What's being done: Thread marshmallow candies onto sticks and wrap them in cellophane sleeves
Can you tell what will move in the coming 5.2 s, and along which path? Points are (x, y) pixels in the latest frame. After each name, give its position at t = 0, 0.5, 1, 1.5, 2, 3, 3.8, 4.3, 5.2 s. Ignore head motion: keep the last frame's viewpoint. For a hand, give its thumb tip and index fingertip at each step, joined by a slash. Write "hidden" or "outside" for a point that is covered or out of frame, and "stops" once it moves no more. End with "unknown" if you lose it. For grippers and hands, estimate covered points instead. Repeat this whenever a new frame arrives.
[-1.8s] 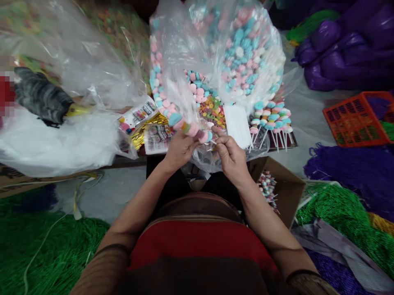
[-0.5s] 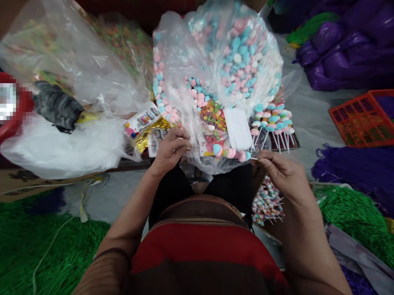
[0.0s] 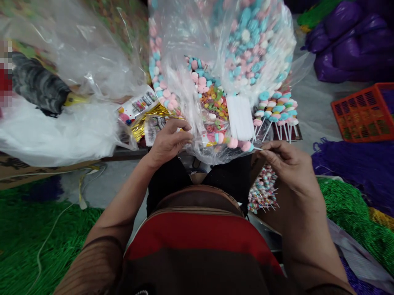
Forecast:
pastel marshmallow candy skewer: (235, 143) (236, 146) (238, 146) (230, 149) (224, 144) (221, 159) (256, 136) (222, 146) (212, 141)
printed clear cellophane sleeve: (197, 138) (197, 140) (200, 140) (203, 144) (208, 142) (204, 156) (263, 147) (218, 125) (206, 125)
left hand: (190, 140)/(191, 141) (189, 139)/(192, 140) (189, 139)/(192, 140) (195, 141)/(196, 143) (198, 138)/(198, 140) (213, 166)/(210, 157) (247, 193)/(257, 185) (270, 118)/(243, 109) (256, 135)/(226, 131)
right hand: (259, 151)/(259, 152) (261, 152)/(261, 153) (265, 150)/(266, 152) (263, 151)/(258, 157) (247, 152)/(245, 152) (258, 171)/(249, 170) (251, 165)/(238, 163) (218, 171)/(211, 170) (220, 169)/(209, 168)

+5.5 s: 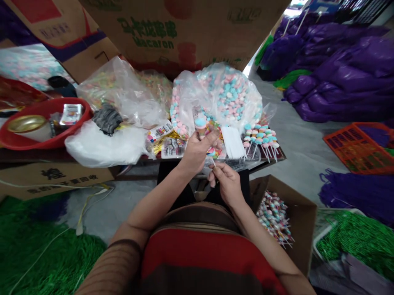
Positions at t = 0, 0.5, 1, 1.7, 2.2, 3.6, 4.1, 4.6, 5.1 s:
pastel marshmallow candy skewer: (204, 138) (200, 146) (203, 148) (206, 153) (199, 150) (204, 142) (207, 145) (208, 147) (209, 150)
printed clear cellophane sleeve: (201, 128) (194, 136) (199, 139) (205, 152) (198, 148) (204, 137) (207, 140) (208, 142) (209, 146)
left hand: (225, 130)/(215, 136) (203, 118)/(211, 126) (210, 131)/(212, 135) (205, 132)/(213, 128) (188, 125)/(193, 122) (208, 148)/(200, 129) (211, 157)/(210, 138) (210, 158)/(211, 141) (208, 159)/(209, 140)
right hand: (213, 166)/(209, 167) (213, 168)/(206, 170) (211, 164)/(207, 171) (202, 165)/(202, 164) (203, 164)/(205, 167) (206, 165)/(201, 169) (211, 152)/(209, 151) (212, 154)/(207, 153) (212, 155)/(210, 155)

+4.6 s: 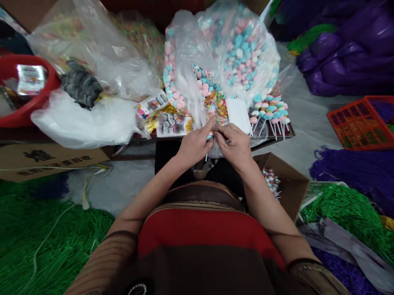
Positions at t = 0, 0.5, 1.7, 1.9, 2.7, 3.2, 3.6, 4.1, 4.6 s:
printed clear cellophane sleeve: (211, 117) (212, 123) (218, 123) (214, 122) (209, 124) (211, 124) (207, 120) stops
left hand: (212, 136)/(214, 115) (210, 138)/(212, 115) (211, 135)/(213, 125) (209, 138)/(211, 124) (208, 139)/(207, 123) (207, 136)/(203, 124) (209, 132)/(211, 134) (210, 134)/(207, 135) (206, 138)/(205, 136)
right hand: (216, 131)/(210, 131) (216, 132)/(212, 133) (217, 134)/(213, 137) (216, 136)/(213, 139) (212, 137)/(208, 137) (211, 137)/(208, 139) (214, 135)/(211, 134) (213, 138)/(212, 139) (211, 136)/(209, 136)

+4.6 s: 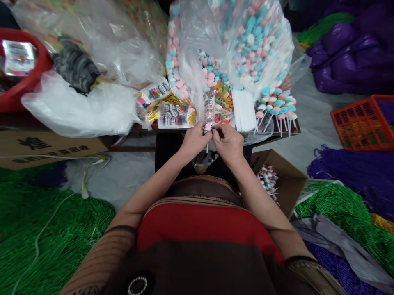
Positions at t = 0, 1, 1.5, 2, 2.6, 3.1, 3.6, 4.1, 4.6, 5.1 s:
pastel marshmallow candy skewer: (209, 116) (220, 123) (220, 119) (216, 121) (215, 120) (215, 121) (215, 121) (216, 127) (218, 101) (243, 129)
printed clear cellophane sleeve: (209, 111) (222, 122) (222, 116) (217, 119) (216, 118) (216, 119) (216, 118) (218, 125) (222, 96) (248, 125)
right hand: (214, 130)/(212, 129) (215, 135)/(213, 138) (216, 134)/(215, 136) (214, 132)/(212, 131) (214, 133)/(212, 131) (211, 134)/(213, 133) (214, 133)/(212, 134) (210, 139)/(209, 141) (210, 140)/(207, 135) (219, 157)/(216, 153)

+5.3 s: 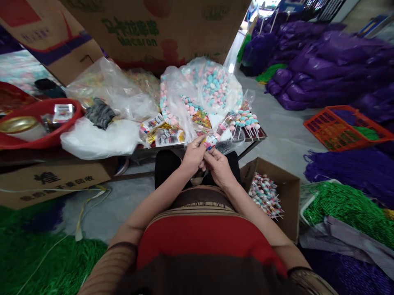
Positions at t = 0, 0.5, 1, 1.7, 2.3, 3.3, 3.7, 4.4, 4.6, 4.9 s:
pastel marshmallow candy skewer: (218, 136) (195, 122) (205, 119) (203, 115) (209, 122) (208, 125) (208, 124) (203, 130) (197, 128) (196, 128)
printed clear cellophane sleeve: (220, 134) (192, 118) (202, 112) (201, 110) (208, 117) (207, 122) (207, 122) (202, 129) (196, 127) (195, 127)
left hand: (209, 142)/(211, 135) (205, 139)/(203, 146) (215, 122)/(214, 114) (209, 128)/(213, 131) (223, 127)/(220, 117) (207, 112)/(206, 102) (208, 114)/(207, 105) (199, 118)/(194, 121) (192, 115)/(188, 117) (190, 116)/(187, 118)
right hand: (203, 152)/(205, 156) (210, 135)/(209, 138) (214, 138)/(209, 141) (213, 137)/(208, 146) (214, 141)/(208, 151) (209, 147)/(204, 155) (211, 142)/(206, 150) (210, 141)/(204, 148) (209, 139)/(204, 143) (207, 136)/(206, 142)

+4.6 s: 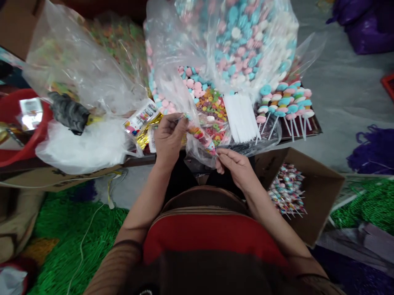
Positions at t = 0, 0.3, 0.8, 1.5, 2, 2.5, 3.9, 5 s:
pastel marshmallow candy skewer: (201, 137) (199, 135) (198, 135) (199, 135) (198, 140) (200, 141) (197, 142) (199, 124)
printed clear cellophane sleeve: (199, 135) (198, 133) (197, 133) (197, 133) (196, 137) (198, 138) (195, 141) (198, 121)
left hand: (190, 120)/(185, 119) (188, 120)/(184, 119) (187, 120)/(182, 118) (178, 117)/(176, 120) (182, 116)/(178, 119) (182, 116)/(180, 124) (175, 112)/(181, 116) (217, 137)/(214, 147)
right hand: (219, 154)/(212, 153) (216, 148)/(215, 151) (210, 151)/(209, 152) (217, 150)/(219, 152) (207, 160)/(205, 143) (214, 151)/(212, 150) (217, 157)/(216, 153) (209, 154)/(208, 163)

